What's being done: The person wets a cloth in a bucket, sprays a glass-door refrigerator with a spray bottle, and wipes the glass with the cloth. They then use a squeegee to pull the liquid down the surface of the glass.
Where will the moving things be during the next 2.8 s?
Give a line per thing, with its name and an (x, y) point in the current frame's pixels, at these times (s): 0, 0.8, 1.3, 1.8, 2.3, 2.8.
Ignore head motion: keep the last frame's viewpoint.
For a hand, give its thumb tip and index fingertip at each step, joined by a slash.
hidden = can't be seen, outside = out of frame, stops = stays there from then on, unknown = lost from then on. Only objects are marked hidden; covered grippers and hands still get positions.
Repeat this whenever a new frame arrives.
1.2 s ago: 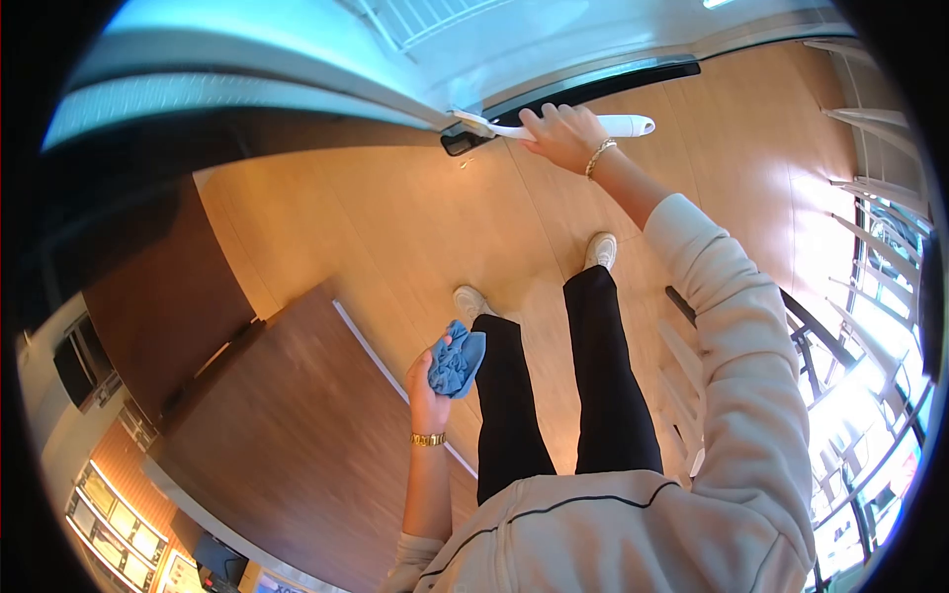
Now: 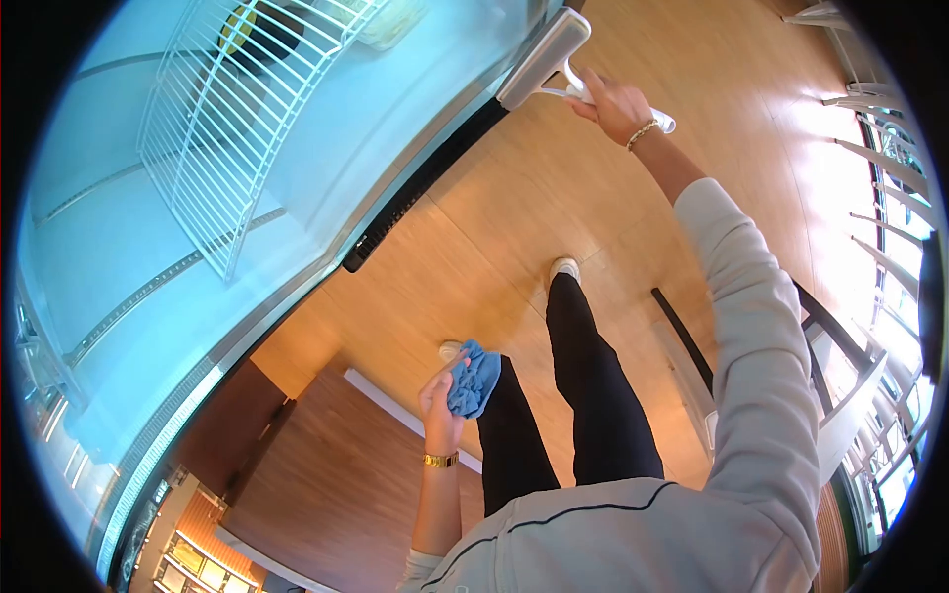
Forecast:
white squeegee: (564, 80) (530, 107) (520, 106) (514, 110) (532, 317) (516, 381)
blue cloth: (473, 380) (463, 393) (460, 376) (485, 375) (454, 396) (440, 447)
left hand: (446, 374)/(465, 362) (438, 386)/(456, 374) (436, 371)/(455, 362) (460, 368)/(479, 358) (425, 386)/(446, 366) (410, 437)/(433, 423)
right hand: (567, 100)/(585, 82) (542, 149)/(549, 142) (532, 145)/(539, 138) (523, 136)/(532, 140) (543, 348)/(550, 347) (530, 404)/(543, 405)

